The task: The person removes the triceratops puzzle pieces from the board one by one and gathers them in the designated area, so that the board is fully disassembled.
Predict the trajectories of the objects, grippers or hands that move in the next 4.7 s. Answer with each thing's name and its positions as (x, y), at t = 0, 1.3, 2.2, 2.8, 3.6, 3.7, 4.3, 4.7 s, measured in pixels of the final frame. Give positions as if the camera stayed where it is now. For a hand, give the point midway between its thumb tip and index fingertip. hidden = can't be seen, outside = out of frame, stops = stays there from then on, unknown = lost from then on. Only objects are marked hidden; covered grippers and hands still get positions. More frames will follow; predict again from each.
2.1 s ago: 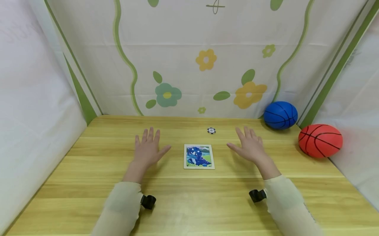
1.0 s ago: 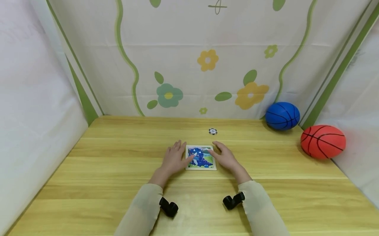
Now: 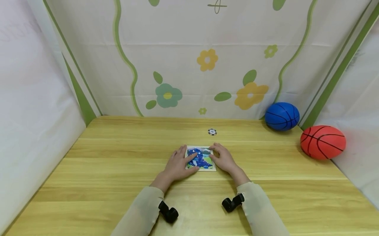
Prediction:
white and teal landscape corner puzzle piece: (207, 151) (207, 152) (207, 150) (210, 146) (241, 143) (247, 143) (258, 148) (257, 150)

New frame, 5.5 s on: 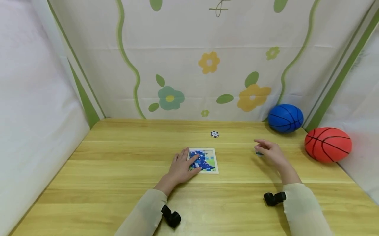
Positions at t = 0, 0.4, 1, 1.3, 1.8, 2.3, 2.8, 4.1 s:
blue and white dinosaur frill edge puzzle piece: (201, 153) (201, 153) (201, 153) (201, 153) (202, 154) (202, 153) (202, 152) (247, 142)
right hand: (256, 144) (229, 145) (207, 154) (206, 155) (206, 155) (205, 154) (203, 153) (251, 144)

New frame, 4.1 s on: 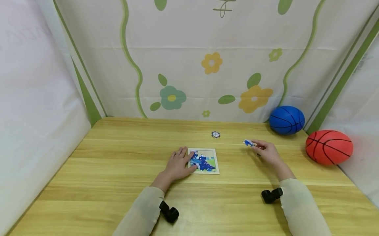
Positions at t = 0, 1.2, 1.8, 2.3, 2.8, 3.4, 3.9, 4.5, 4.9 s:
blue and white dinosaur frill edge puzzle piece: (248, 143) (246, 151) stops
right hand: (252, 145) (252, 152) (249, 144) (216, 146) (199, 154) (198, 157) (197, 156) (195, 152) (197, 151)

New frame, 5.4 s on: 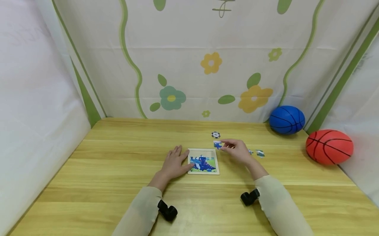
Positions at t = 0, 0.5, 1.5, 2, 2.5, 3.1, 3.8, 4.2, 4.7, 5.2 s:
blue dinosaur frill corner puzzle piece: (218, 145) (237, 146) (233, 151) stops
light green and blue edge puzzle piece: (211, 161) (211, 161) (211, 161) (211, 161) (211, 161) (211, 161) (211, 161) (211, 160) (210, 160) (228, 152)
right hand: (221, 145) (240, 146) (237, 150) (237, 148) (223, 151) (212, 163) (212, 162) (212, 161) (213, 160) (231, 153)

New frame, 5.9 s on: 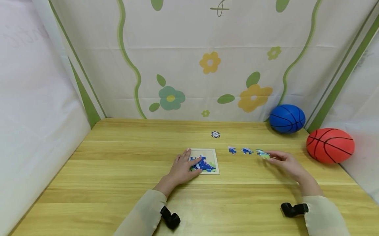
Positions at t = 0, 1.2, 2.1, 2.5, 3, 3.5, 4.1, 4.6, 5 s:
dark blue dinosaur center puzzle piece: (204, 161) (204, 161) (204, 161) (204, 161) (202, 160) (203, 159) (202, 158) (214, 153) (235, 151)
right hand: (269, 157) (269, 163) (230, 149) (207, 158) (204, 161) (204, 161) (204, 160) (216, 153) (241, 152)

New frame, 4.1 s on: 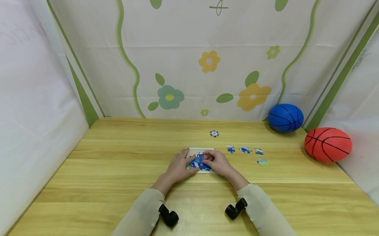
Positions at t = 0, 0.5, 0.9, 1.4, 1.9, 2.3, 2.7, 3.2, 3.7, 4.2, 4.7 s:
dark blue dinosaur center puzzle piece: (201, 157) (213, 152) (234, 150) (252, 156) (248, 160) stops
right hand: (203, 159) (215, 152) (239, 151) (256, 158) (253, 160) (252, 161) (253, 160) (241, 149) (208, 153) (197, 159) (195, 160)

